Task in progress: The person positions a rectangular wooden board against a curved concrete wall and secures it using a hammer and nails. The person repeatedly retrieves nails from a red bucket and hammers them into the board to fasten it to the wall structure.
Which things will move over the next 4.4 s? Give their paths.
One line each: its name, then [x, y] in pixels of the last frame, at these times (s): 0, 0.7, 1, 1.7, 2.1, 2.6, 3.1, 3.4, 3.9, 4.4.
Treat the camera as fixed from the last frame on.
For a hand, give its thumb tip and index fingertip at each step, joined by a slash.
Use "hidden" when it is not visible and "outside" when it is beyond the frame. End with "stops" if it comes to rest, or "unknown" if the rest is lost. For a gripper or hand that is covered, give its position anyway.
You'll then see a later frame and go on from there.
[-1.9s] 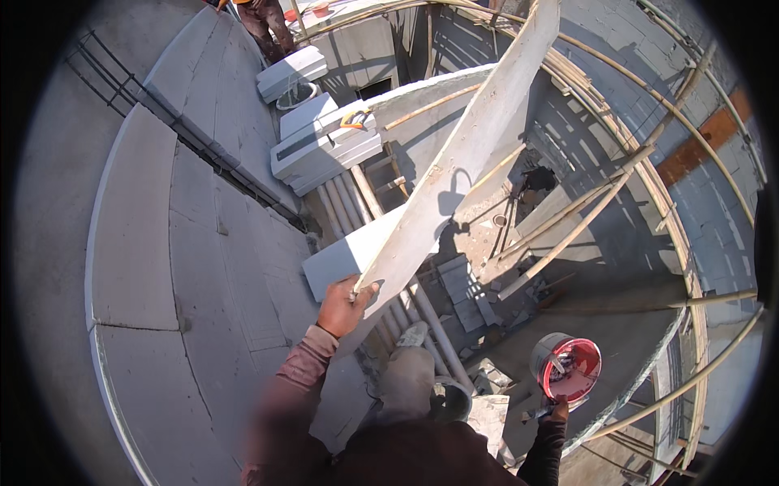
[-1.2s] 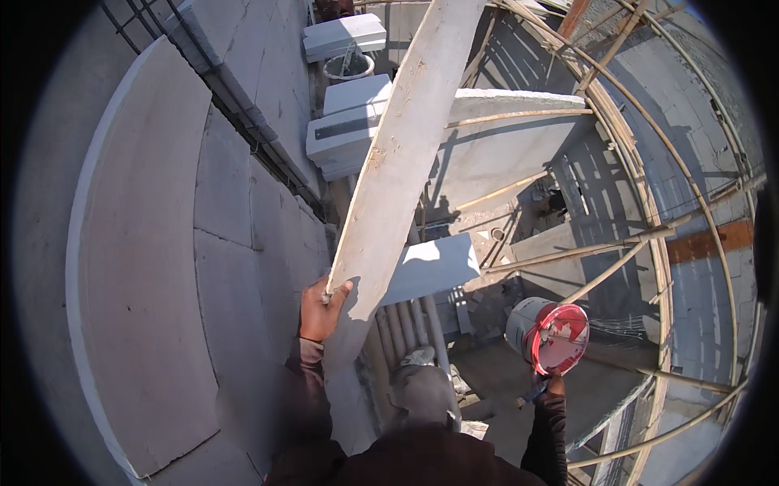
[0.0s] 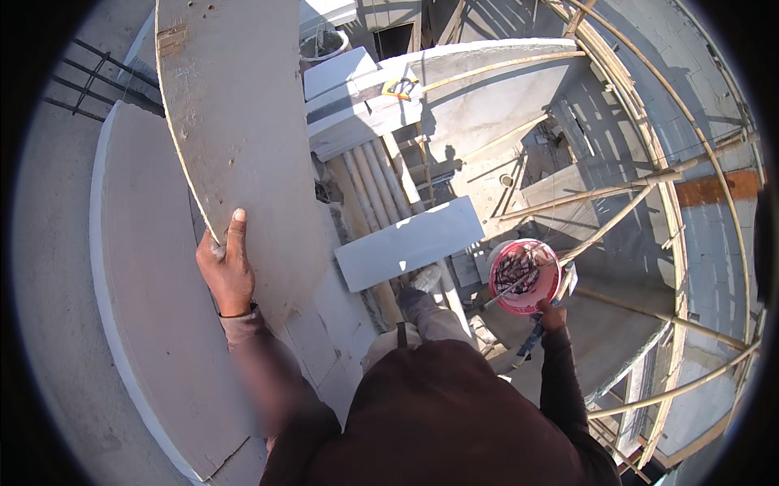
plywood board: [250, 152] [260, 128] [267, 123] [331, 112] [380, 121] [380, 161] [476, 89] [433, 32] [222, 127] [251, 188]
red bucket of nails: [523, 276] [409, 243] stops
hatchet hammer with blue-wrapped handle: [548, 313] [444, 244] [445, 239] [485, 238] [466, 189] [481, 207] [517, 272] [511, 265] [332, 260] [329, 199]
left hand: [240, 211]/[241, 218] [245, 204]/[244, 215] [251, 201]/[249, 210] [297, 152]/[297, 156] [353, 90]/[355, 102] [352, 71]/[366, 78] [340, 0]/[365, 17] outside/[306, 16] [134, 113]/[186, 106] [146, 150]/[181, 144]
right hand: [540, 300]/[538, 303] [430, 250]/[444, 244] [427, 249]/[448, 246] [473, 248]/[477, 251] [444, 205]/[444, 196] [457, 221]/[453, 218] [565, 180]/[540, 157] [529, 142]/[504, 140] [312, 199]/[291, 182] [315, 185]/[313, 182]

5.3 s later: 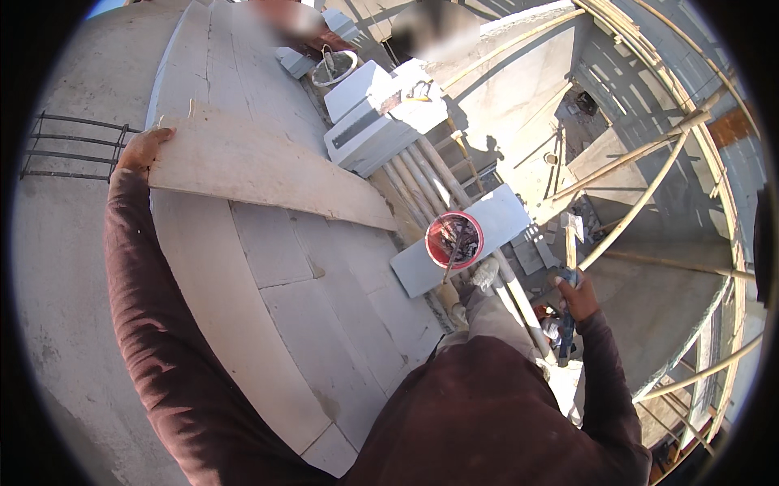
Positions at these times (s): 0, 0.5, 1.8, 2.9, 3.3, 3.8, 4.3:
red bucket of nails: [454, 241] [454, 241] [454, 241] [463, 237] [534, 225] [592, 274] [576, 221]
hatchet hammer with blue-wrapped handle: [571, 273] [569, 298] [545, 286] [501, 242] [562, 269] [587, 327] [580, 280]
left hand: [170, 128]/[175, 132] [174, 144]/[178, 148] [183, 153]/[170, 152] [161, 167]/[145, 166] [175, 159]/[163, 158] [174, 150]/[175, 152] [172, 155]/[165, 154]
right hand: [558, 279]/[560, 280] [560, 293]/[561, 299] [533, 284]/[537, 289] [488, 248]/[502, 244] [552, 253]/[551, 253] [597, 300]/[591, 302] [580, 252]/[583, 255]

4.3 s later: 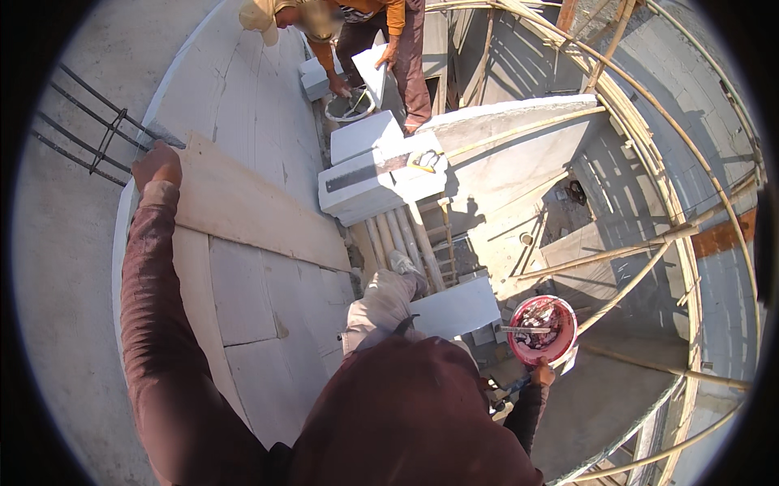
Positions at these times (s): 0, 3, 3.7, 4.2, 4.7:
plywood board: [256, 209] hidden hidden [219, 219] [220, 206]
red bucket of nails: [542, 330] [355, 160] stops
hatchet hammer with blue-wrapped handle: [531, 380] [397, 183] [356, 200] [355, 245] [344, 246]
right hand: [537, 355]/[539, 358] [388, 152]/[389, 159] [357, 212]/[358, 206] [355, 249]/[360, 250] [345, 251]/[348, 251]

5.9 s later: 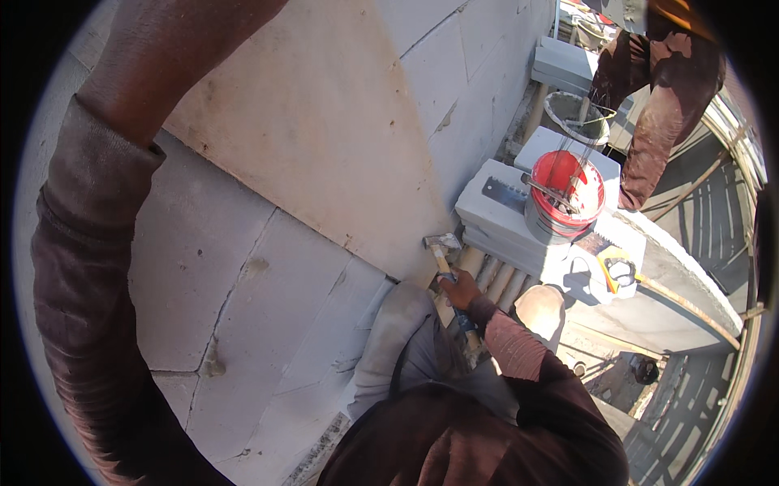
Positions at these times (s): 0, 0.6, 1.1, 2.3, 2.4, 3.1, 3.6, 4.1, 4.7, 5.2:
plywood board: [316, 134] [279, 116] [286, 115] [279, 128] [277, 127] [265, 84] [266, 78] [273, 82] [288, 65] [286, 75]
hatchet hammer with blue-wrapped handle: [447, 277] [437, 276] [436, 269] [463, 210] [464, 210] [455, 262] [453, 256] [490, 181] [452, 98] [466, 86]
left hand: [371, 0]/outside [419, 187]/[423, 162] [417, 188]/[422, 167] [420, 186]/[421, 174] [421, 183]/[422, 172] [434, 177]/[428, 176] stops
right hand: [436, 279]/[441, 278] [428, 280]/[436, 273] [432, 280]/[437, 274] [468, 226]/[472, 217] [467, 226]/[473, 218] [453, 272]/[460, 259] [449, 268]/[459, 251] [487, 202]/[495, 185] [461, 123]/[465, 96] [461, 116]/[463, 93]

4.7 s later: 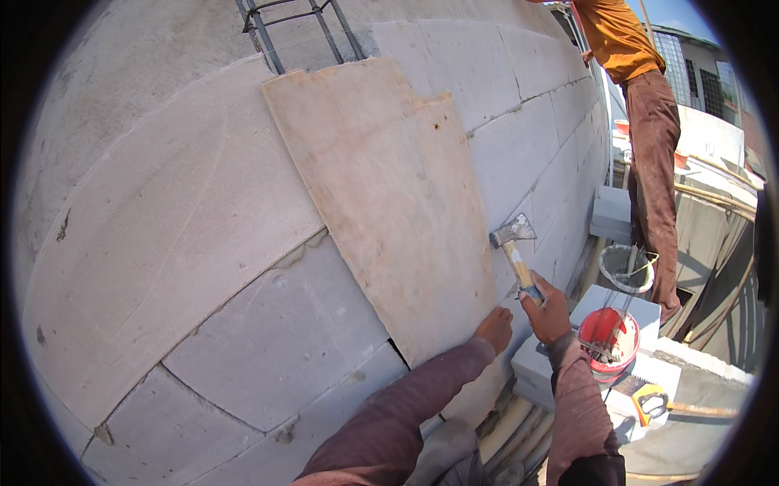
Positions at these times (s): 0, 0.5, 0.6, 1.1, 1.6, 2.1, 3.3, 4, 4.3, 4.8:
plywood board: [396, 219] [393, 228] [394, 225] [390, 230] [413, 244] [448, 240] [451, 232] [443, 241] [415, 232] [382, 271]
hatchet hammer with blue-wrapped handle: [522, 273] [533, 264] [521, 270] [522, 274] [535, 321] [489, 289] [503, 291] [497, 293] [495, 297] [516, 325]
left hand: [502, 333]/[498, 332] [503, 334]/[499, 333] [504, 334]/[499, 332] [502, 336]/[498, 333] [502, 342]/[499, 333] [496, 363]/[495, 344] [450, 407]/[428, 392] [497, 403]/[499, 388] [484, 395]/[488, 378] [470, 390]/[476, 379]
right hand: [527, 295]/[532, 271] [528, 290]/[531, 269] [527, 290]/[530, 265] [526, 302]/[529, 281] [526, 332]/[532, 332] [475, 277]/[486, 272] [484, 279]/[496, 276] [477, 283]/[490, 282] [471, 285]/[488, 289] [500, 326]/[514, 329]

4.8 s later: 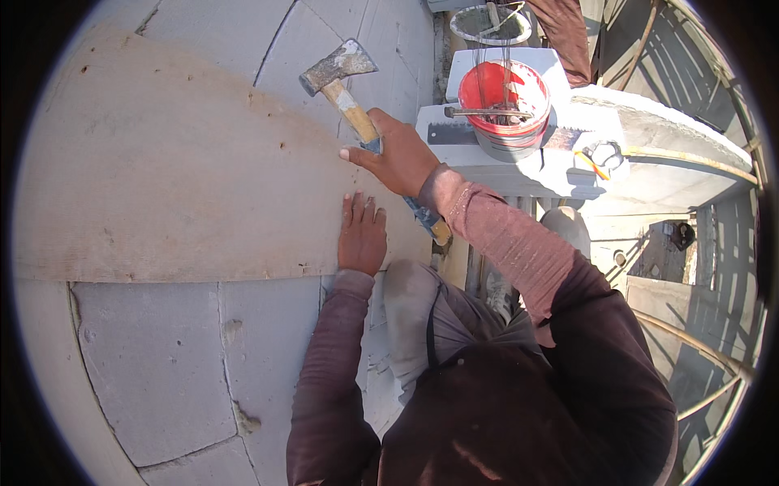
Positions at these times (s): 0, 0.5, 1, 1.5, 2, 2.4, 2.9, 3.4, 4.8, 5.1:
plywood board: [207, 188] [210, 195] [209, 203] [209, 208] [168, 188] [174, 163] [210, 191] [225, 210] [243, 214] [243, 214]
hatchet hammer with blue-wrapped handle: [368, 134] [423, 189] [407, 153] [403, 163] [390, 145] [341, 183] [338, 213] [464, 231] [464, 292] [461, 294]
left hand: [382, 227]/[380, 212] [377, 231]/[380, 212] [379, 232]/[380, 215] [382, 231]/[381, 213] [383, 226]/[377, 208] [387, 231]/[383, 213] [395, 224]/[388, 206] [431, 230]/[446, 229] [461, 265]/[463, 269] [459, 269]/[462, 272]
right hand: [345, 147]/[371, 139] [425, 196]/[427, 183] [414, 163]/[413, 154] [414, 167]/[416, 160] [400, 160]/[398, 136] [356, 207]/[342, 165] [365, 235]/[351, 189] [465, 244]/[466, 237] [525, 58]/[535, 54] [519, 122]/[521, 120]

